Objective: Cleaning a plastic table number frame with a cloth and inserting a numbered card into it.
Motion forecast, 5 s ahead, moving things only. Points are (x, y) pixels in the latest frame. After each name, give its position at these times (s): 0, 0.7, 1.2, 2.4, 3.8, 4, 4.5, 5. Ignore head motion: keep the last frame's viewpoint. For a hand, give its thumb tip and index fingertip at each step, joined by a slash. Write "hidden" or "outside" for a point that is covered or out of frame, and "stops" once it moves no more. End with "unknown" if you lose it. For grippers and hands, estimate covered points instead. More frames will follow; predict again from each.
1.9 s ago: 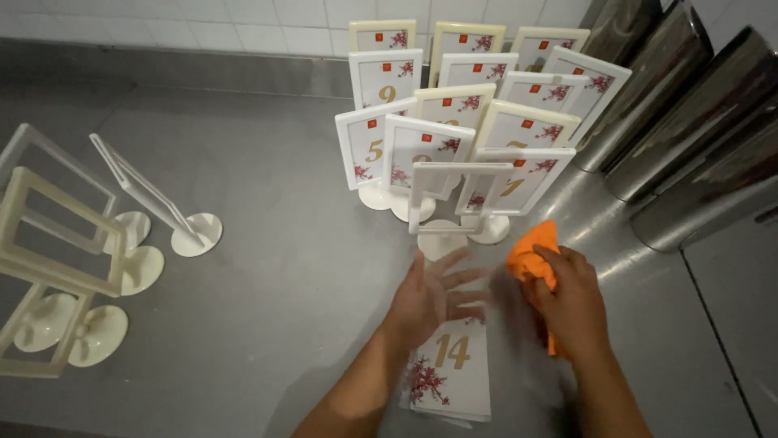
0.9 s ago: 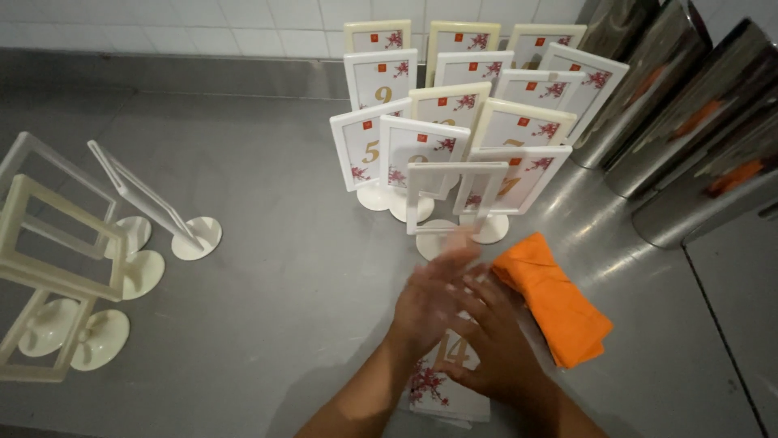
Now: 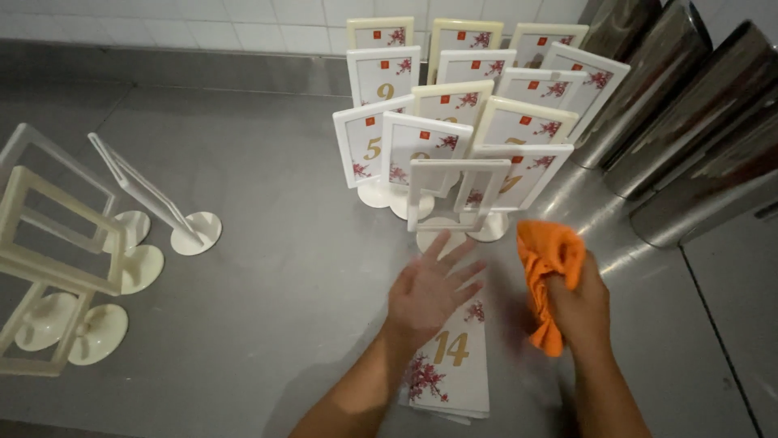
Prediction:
orange cloth: (548, 270) (508, 264) (490, 273) (438, 318) (472, 289) (503, 270) (482, 284) (457, 310)
clear plastic sheet: (440, 287) (477, 297) hidden (437, 290) hidden (466, 298) hidden hidden
left hand: (413, 257)/(449, 232) (438, 278)/(485, 255) (439, 268)/(476, 254) (403, 252)/(454, 235) (425, 265)/(482, 253) (430, 268)/(479, 256) (444, 272)/(487, 272) (421, 260)/(480, 245)
right hand: (551, 272)/(564, 246) (504, 298)/(511, 258) (487, 311)/(490, 269) (446, 351)/(432, 323) (480, 320)/(472, 291) (499, 305)/(504, 266) (485, 312)/(488, 273) (463, 346)/(452, 306)

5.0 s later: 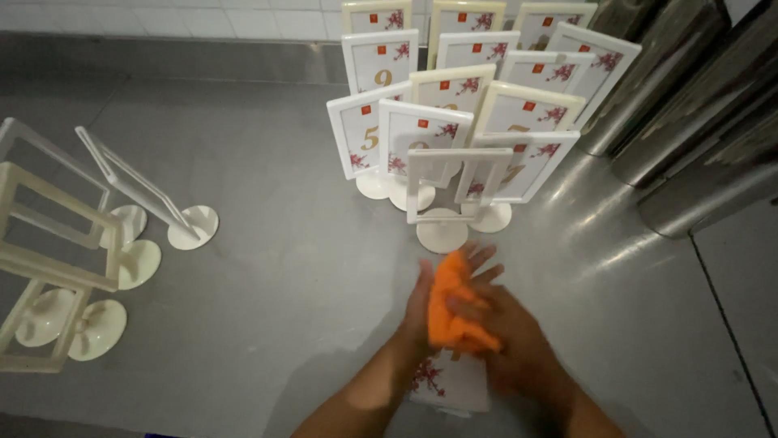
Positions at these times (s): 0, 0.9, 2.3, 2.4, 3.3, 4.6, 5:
orange cloth: (455, 307) (447, 306) (523, 284) (525, 286) (550, 295) stops
empty white frame stand: (456, 189) (456, 189) (456, 189) (453, 191) (407, 218) (450, 217) (443, 219)
clear plastic sheet: hidden hidden hidden hidden (560, 243) (498, 197) (478, 190)
left hand: (418, 255)/(480, 239) (427, 254)/(453, 227) (418, 216)/(397, 191) (418, 212)/(416, 200) (357, 227)/(360, 213) (406, 236)/(408, 228) (410, 234)/(397, 215)
right hand: (462, 342)/(450, 302) (461, 337)/(447, 307) (531, 271)/(522, 263) (529, 272)/(521, 262) (559, 233)/(565, 229) (519, 202)/(512, 193) (494, 204)/(484, 197)

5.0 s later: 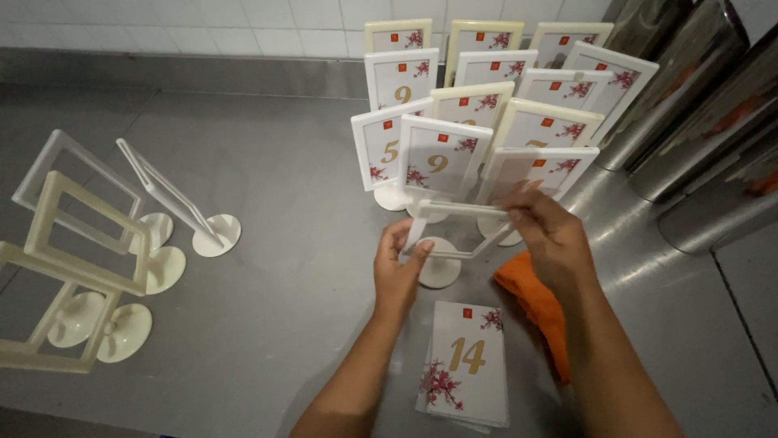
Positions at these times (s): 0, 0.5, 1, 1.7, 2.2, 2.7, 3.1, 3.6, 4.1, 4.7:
orange cloth: (532, 302) (532, 302) (532, 302) (532, 302) (532, 302) (532, 302) (532, 302) (532, 302) (532, 302) (552, 301)
empty white frame stand: (462, 229) (453, 235) (458, 238) (460, 238) (458, 238) (442, 199) (443, 195) stops
clear plastic sheet: (498, 201) (473, 196) (468, 202) hidden hidden hidden hidden hidden hidden hidden
number 14 card: (466, 359) (466, 359) (466, 359) (466, 359) (466, 359) (466, 359) (466, 359) (468, 354) (487, 310) (483, 264)
left hand: (429, 243)/(416, 224) (422, 239)/(417, 231) (426, 242)/(424, 231) (428, 253)/(430, 245) (420, 262)/(415, 247) (401, 241)/(397, 227) (419, 253)/(395, 213) (452, 338)/(454, 298) (464, 285)/(474, 261) (438, 246)/(493, 247)
right hand: (515, 214)/(504, 208) (493, 225)/(483, 212) (479, 243)/(480, 231) (482, 257)/(481, 251) (481, 271)/(487, 254) (468, 223)/(473, 218) (474, 226)/(489, 207) (484, 339)/(484, 299) (525, 280)/(523, 264) (533, 320)/(535, 279)

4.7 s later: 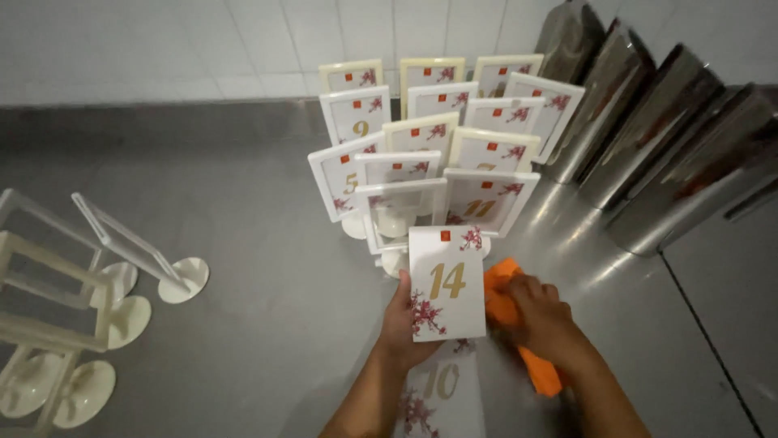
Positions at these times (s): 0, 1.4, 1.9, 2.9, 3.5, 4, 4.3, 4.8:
orange cloth: (515, 311) (484, 314) (473, 310) (445, 313) (432, 331) (464, 306) (440, 343) (459, 315)
number 14 card: (446, 282) (476, 301) (475, 304) (442, 297) (437, 287) (441, 295) (447, 296) (469, 299)
left hand: (402, 269)/(456, 264) (450, 301)/(477, 286) (454, 300)/(477, 292) (414, 288)/(463, 287) (401, 280)/(448, 278) (399, 286)/(446, 272) (407, 286)/(460, 284) (424, 298)/(469, 294)
right hand: (505, 332)/(503, 291) (489, 327)/(492, 277) (486, 332)/(475, 288) (465, 352)/(449, 315) (453, 367)/(433, 331) (476, 333)/(464, 301) (465, 371)/(438, 342) (477, 338)/(463, 309)

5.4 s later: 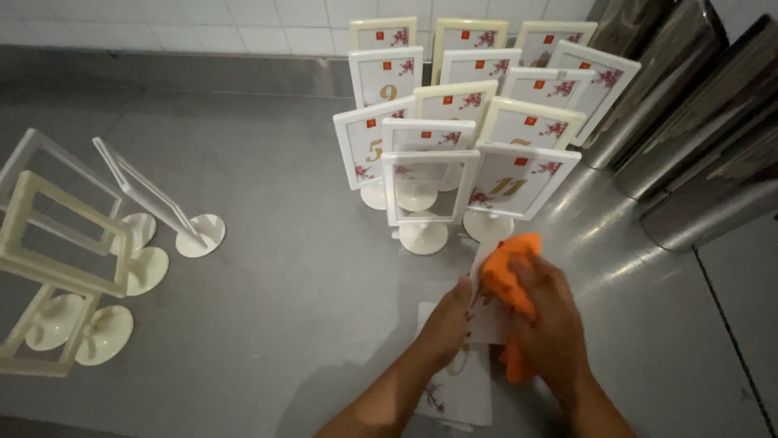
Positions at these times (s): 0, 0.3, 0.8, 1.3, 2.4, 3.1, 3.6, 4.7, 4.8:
orange cloth: (511, 282) (476, 301) (472, 303) (479, 296) (568, 312) (548, 298) (541, 295) (510, 285) (500, 294)
number 14 card: (491, 294) (472, 275) (463, 271) (453, 267) (464, 281) (449, 285) (450, 284) (485, 303) (485, 303)
left hand: (462, 278)/(487, 287) (437, 266)/(480, 266) (425, 262)/(476, 262) (424, 259)/(469, 256) (455, 274)/(430, 250) (399, 259)/(463, 249) (411, 263)/(469, 259) (447, 281)/(487, 284) (449, 279)/(487, 282)
right hand: (517, 308)/(514, 266) (496, 333)/(477, 292) (496, 334)/(468, 298) (491, 329)/(473, 297) (488, 336)/(499, 324) (521, 306)/(532, 270) (548, 294)/(552, 252) (515, 311)/(512, 272) (509, 317)/(501, 279)

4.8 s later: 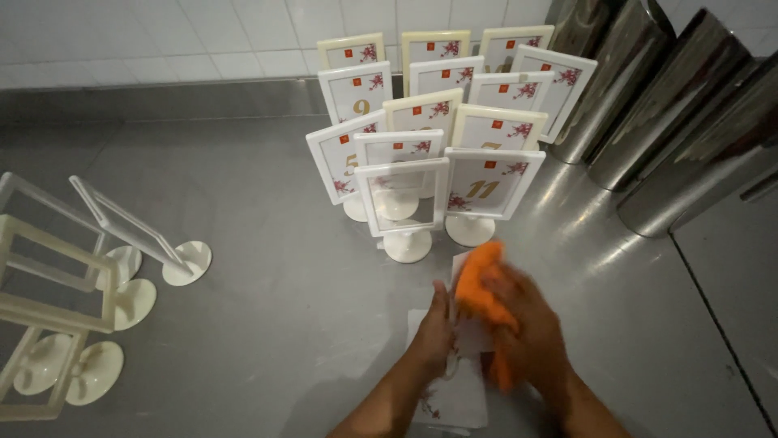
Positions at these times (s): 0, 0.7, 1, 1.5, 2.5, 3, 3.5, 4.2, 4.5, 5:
orange cloth: (485, 292) (469, 298) (475, 312) (481, 308) (464, 298) (471, 297) (461, 301) (446, 338) (449, 331) (436, 347)
number 14 card: (474, 302) (460, 291) (470, 295) (478, 297) (451, 289) (444, 286) (426, 276) (430, 276) (437, 280) (450, 288)
left hand: (436, 281)/(475, 281) (427, 276)/(467, 272) (441, 278)/(475, 270) (454, 283)/(477, 269) (419, 271)/(464, 265) (408, 270)/(453, 261) (384, 262)/(436, 246) (388, 260)/(439, 250) (397, 260)/(452, 252) (396, 262)/(460, 256)
right hand: (496, 313)/(484, 277) (489, 327)/(469, 286) (483, 327)/(473, 285) (496, 330)/(481, 284) (477, 334)/(458, 304) (488, 330)/(471, 290) (475, 332)/(457, 296) (466, 354)/(442, 325) (474, 351)/(442, 322) (469, 357)/(443, 321)

